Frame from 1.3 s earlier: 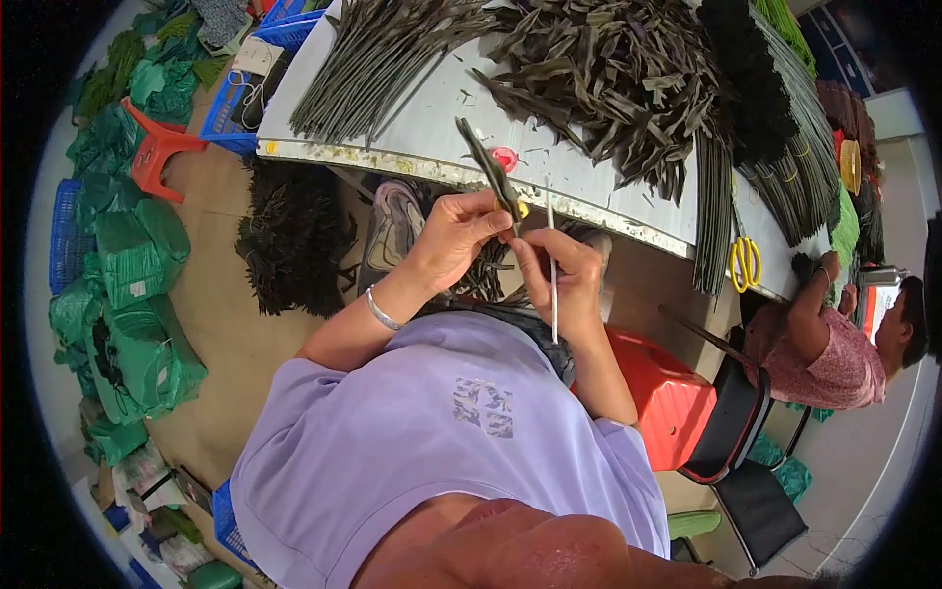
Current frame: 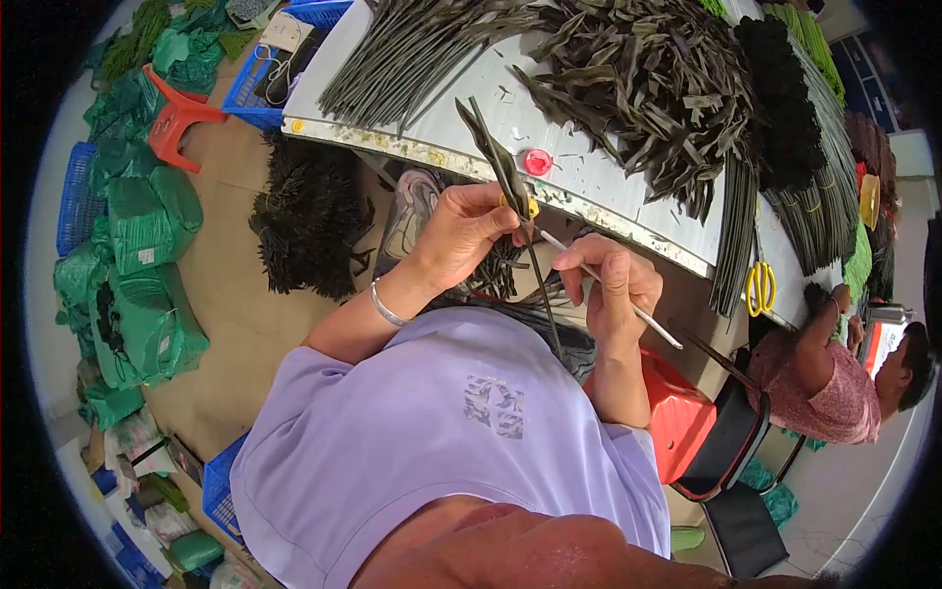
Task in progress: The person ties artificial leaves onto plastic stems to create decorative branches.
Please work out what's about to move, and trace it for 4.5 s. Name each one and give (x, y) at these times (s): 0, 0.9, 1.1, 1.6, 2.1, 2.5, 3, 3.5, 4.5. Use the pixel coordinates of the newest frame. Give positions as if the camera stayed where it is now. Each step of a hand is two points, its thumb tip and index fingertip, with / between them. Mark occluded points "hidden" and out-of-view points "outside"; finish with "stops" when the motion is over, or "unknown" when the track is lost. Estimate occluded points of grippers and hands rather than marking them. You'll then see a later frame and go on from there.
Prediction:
dark plastic stem with leaves: (523, 221) (521, 203) (571, 189) (652, 210) (596, 160) (594, 175) (562, 206) (561, 215) (539, 214)
thin silver needle tool: (603, 283) (564, 278) (601, 289) (644, 296) (620, 245) (610, 251) (585, 295) (580, 292) (559, 284)
dark artificial leaf: hidden hidden hidden (568, 111) (557, 171) (538, 159) (535, 141) (539, 145) (510, 151)
left hand: (507, 217)/(523, 208) (529, 220)/(528, 200) (545, 197)/(551, 168) (542, 93)/(547, 88) (532, 156)/(541, 152) (539, 199)/(556, 176) (532, 176)/(551, 172) (540, 191)/(554, 187) (527, 210)/(530, 187)
right hand: (624, 253)/(563, 264) (549, 250)/(550, 238) (581, 242)/(583, 236) (637, 241)/(641, 236) (604, 187)/(609, 174) (578, 203)/(573, 204) (569, 242)/(572, 230) (569, 237)/(566, 225) (546, 237)/(544, 227)

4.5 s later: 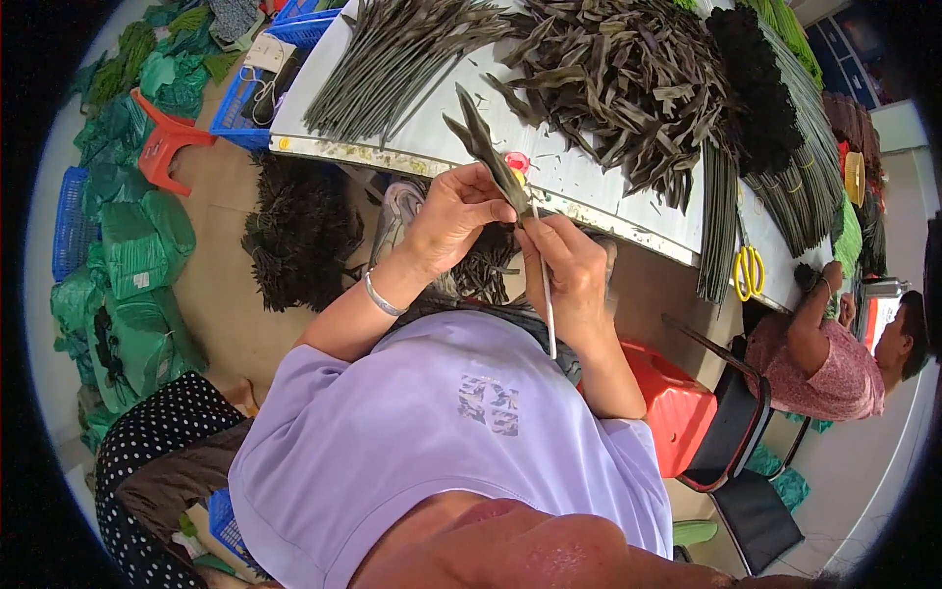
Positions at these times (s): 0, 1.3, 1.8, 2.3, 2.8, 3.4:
dark plastic stem with leaves: (521, 214) (484, 208) (490, 223) (495, 212) (502, 205) hidden
thin silver needle tool: (545, 280) (608, 258) (570, 277) (533, 275) (536, 279) (574, 266)
dark artificial leaf: (489, 155) (451, 144) (458, 156) (460, 149) (453, 152) hidden
left hand: (509, 210)/(511, 188) (467, 190)/(478, 191) (478, 212)/(487, 209) (482, 197)/(487, 198) (480, 198)/(497, 189) (398, 58)/(402, 40)
right hand: (529, 235)/(526, 225) (591, 199)/(553, 221) (550, 234)/(527, 256) (508, 233)/(514, 225) (518, 229)/(521, 225) (562, 225)/(559, 221)

